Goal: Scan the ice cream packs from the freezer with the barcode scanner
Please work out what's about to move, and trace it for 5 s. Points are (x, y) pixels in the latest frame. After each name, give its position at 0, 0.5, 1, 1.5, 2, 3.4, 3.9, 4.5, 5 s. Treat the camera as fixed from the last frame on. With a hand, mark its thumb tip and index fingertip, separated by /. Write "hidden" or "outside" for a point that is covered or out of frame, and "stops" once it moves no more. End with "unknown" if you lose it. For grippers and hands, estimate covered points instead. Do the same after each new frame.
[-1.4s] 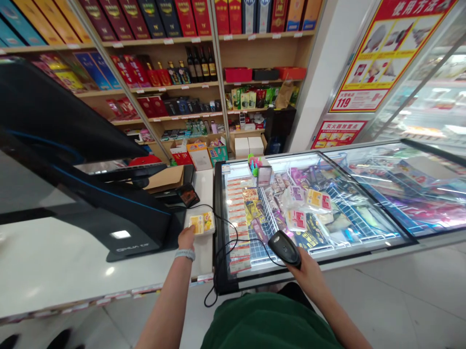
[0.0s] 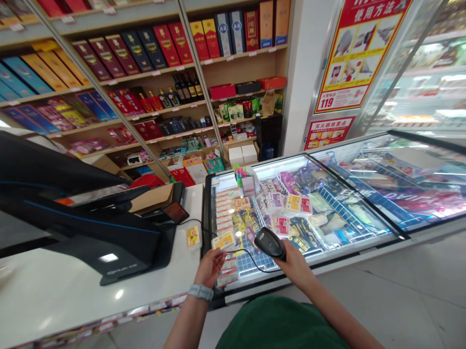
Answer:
small clear pack with yellow label: (224, 240) (225, 237) (226, 233) (227, 231) (229, 230) hidden (233, 223) stops
left hand: (221, 249)/(218, 249) (223, 247)/(217, 240) (225, 243)/(215, 236) (229, 244)/(215, 234) (229, 242)/(217, 225) unknown

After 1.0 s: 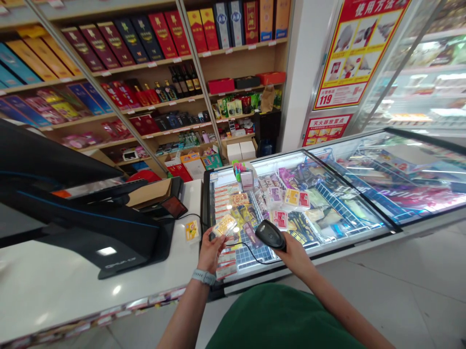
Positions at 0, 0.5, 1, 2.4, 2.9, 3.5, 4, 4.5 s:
small clear pack with yellow label: (225, 226) (227, 224) (228, 223) hidden (232, 216) (232, 216) (232, 215) (226, 208)
left hand: (225, 236)/(214, 229) (228, 236)/(214, 227) (229, 235)/(216, 218) unknown

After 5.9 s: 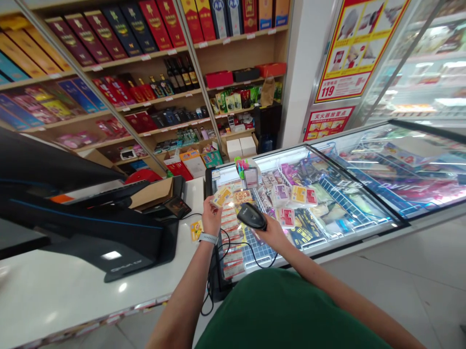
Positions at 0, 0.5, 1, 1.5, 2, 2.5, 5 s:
black handheld barcode scanner: (252, 216) (256, 216) (258, 218) (258, 219) (258, 219) (258, 219) (270, 220)
right hand: (255, 229)/(254, 218) (260, 227)/(258, 214) (263, 230)/(260, 217) (263, 231)/(259, 219) (263, 232)/(259, 217) (263, 231)/(259, 217) (273, 232)/(273, 223)

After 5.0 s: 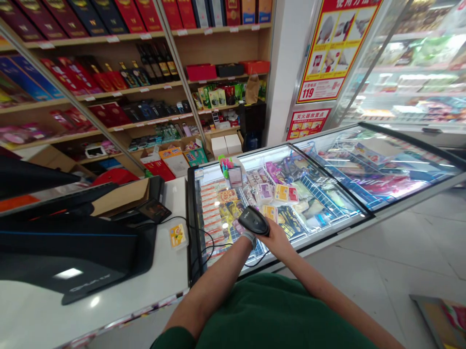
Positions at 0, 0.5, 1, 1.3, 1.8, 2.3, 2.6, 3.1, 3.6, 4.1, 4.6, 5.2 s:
black handheld barcode scanner: (254, 221) (251, 221) (249, 223) (248, 224) (247, 225) (245, 227) (244, 226) (244, 227) (246, 226) (247, 224) (249, 222) (257, 217)
small clear pack with yellow label: (178, 235) (178, 235) (178, 235) (178, 235) (178, 235) (176, 238) (178, 237) (180, 238) (193, 227) (202, 216) (209, 215) (213, 201)
right hand: (257, 233)/(256, 223) (255, 233)/(254, 226) (252, 234)/(251, 226) (250, 234)/(249, 225) (250, 236)/(248, 227) (249, 238)/(248, 231) (250, 238)/(247, 229) (249, 238)/(246, 228) (251, 238)/(248, 227) (251, 236)/(249, 225) (252, 234)/(251, 224) (256, 229)/(257, 215)

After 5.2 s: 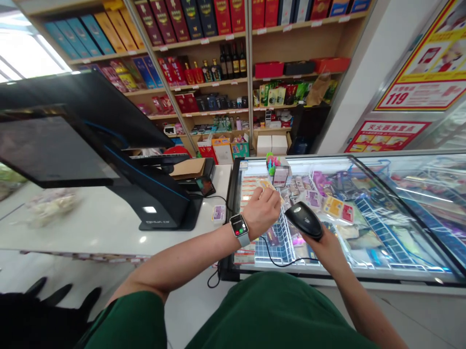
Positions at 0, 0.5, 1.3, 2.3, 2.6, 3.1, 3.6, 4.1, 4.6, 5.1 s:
black handheld barcode scanner: (304, 220) (309, 219) (318, 269) (265, 288) (281, 285) (282, 288) (325, 222) (315, 220) (308, 221) (305, 222)
small clear pack with yellow label: (269, 189) (272, 190) (270, 188) (276, 188) (275, 189) (274, 194) (273, 199) (265, 203) (260, 211) (257, 208)
left hand: (277, 204)/(276, 199) (288, 215)/(287, 208) (289, 206)/(286, 202) (298, 208)/(294, 205) (293, 205)/(289, 203) (289, 201)/(287, 200) (270, 200)/(271, 195) (264, 208)/(260, 202) (259, 215)/(254, 207) (258, 219)/(255, 210)
right hand: (302, 232)/(304, 219) (304, 230)/(307, 221) (313, 272)/(300, 237) (283, 286)/(261, 263) (294, 284)/(271, 253) (297, 286)/(272, 256) (318, 238)/(318, 223) (311, 234)/(311, 219) (306, 235)/(306, 219) (305, 236)/(303, 221)

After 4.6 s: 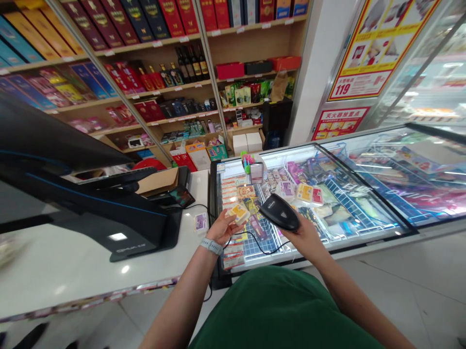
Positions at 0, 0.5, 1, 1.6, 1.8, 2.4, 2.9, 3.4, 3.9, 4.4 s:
small clear pack with yellow label: (237, 212) (234, 209) (235, 204) (233, 198) (233, 196) (232, 194) stops
left hand: (238, 216)/(233, 208) (238, 219)/(235, 212) (234, 215)/(230, 203) (227, 207)/(226, 197) (226, 204)/(225, 195) (225, 202)/(225, 192) (223, 199)/(224, 190) stops
right hand: (279, 226)/(278, 210) (279, 227)/(276, 214) (277, 228)/(276, 213) (277, 230)/(275, 222) (277, 231)/(276, 223) (277, 229)/(276, 221) stops

